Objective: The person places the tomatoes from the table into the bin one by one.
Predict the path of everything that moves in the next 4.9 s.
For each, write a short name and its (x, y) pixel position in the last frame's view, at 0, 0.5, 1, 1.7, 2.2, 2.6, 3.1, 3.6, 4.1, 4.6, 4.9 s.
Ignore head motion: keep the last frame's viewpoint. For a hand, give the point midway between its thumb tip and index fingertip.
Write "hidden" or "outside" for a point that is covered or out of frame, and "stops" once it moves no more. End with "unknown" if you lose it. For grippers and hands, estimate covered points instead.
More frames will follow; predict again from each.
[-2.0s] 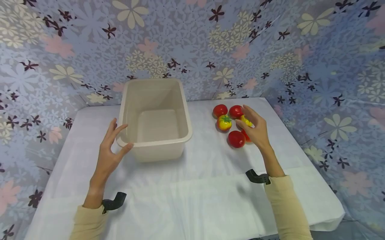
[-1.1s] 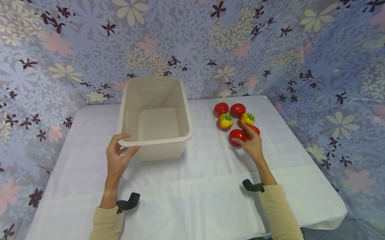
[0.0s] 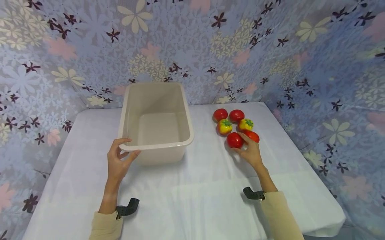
red and yellow tomato: (235, 141) (236, 133) (221, 114) (182, 105) (169, 112) (167, 117) (172, 141) stops
right hand: (239, 141) (241, 131) (228, 113) (190, 104) (176, 110) (174, 112) (183, 111) (207, 110) (230, 117) (250, 122) (253, 129)

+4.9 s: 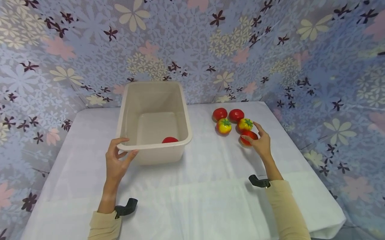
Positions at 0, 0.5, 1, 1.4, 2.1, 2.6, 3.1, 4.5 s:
red and yellow tomato: (248, 138) (248, 138) (249, 139) (249, 139) (244, 125) (220, 110) (201, 101) (172, 109)
right hand: (252, 128) (256, 134) (256, 137) (256, 138) (251, 123) (228, 105) (208, 97) (183, 104)

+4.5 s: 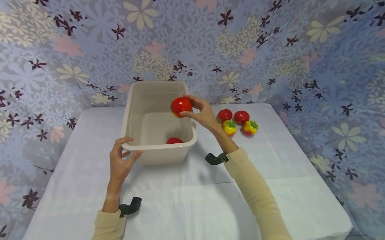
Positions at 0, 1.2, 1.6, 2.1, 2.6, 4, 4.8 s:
red and yellow tomato: (181, 107) (151, 118) stops
red and yellow tomato: (229, 127) (229, 127) (229, 127) (229, 127) (229, 127) (229, 129) (223, 114)
right hand: (188, 104) (205, 103) (228, 107) (235, 116) (236, 121) (234, 127) (228, 114)

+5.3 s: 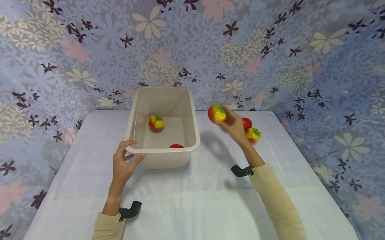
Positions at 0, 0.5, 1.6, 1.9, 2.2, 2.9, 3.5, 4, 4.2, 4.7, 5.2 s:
red and yellow tomato: (217, 114) (204, 108) (186, 113) (185, 113) (184, 113) (175, 136) stops
red and yellow tomato: (253, 135) (253, 135) (253, 135) (253, 135) (253, 135) (253, 135) (253, 135) (254, 132) (255, 132) (255, 133) (251, 122)
right hand: (224, 113) (211, 108) (193, 112) (192, 113) (190, 113) (205, 113) (246, 119) (256, 130) (257, 131) (258, 133) (255, 121)

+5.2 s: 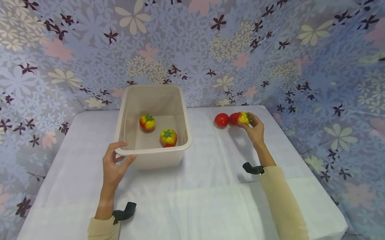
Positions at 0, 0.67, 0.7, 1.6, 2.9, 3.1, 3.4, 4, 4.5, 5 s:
red and yellow tomato: (243, 119) (223, 109) (223, 109) (184, 102) (160, 121) stops
right hand: (248, 117) (230, 108) (229, 108) (195, 104) (179, 110) (183, 109) (185, 109) (206, 106) (217, 110) (225, 112)

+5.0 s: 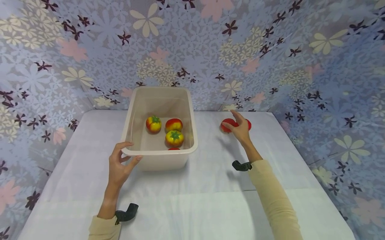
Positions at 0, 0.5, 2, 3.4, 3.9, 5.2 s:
red and yellow tomato: (228, 125) (228, 125) (226, 124) (218, 113) (206, 106) (185, 110)
right hand: (232, 117) (235, 121) (232, 123) (225, 113) (215, 107) (196, 109)

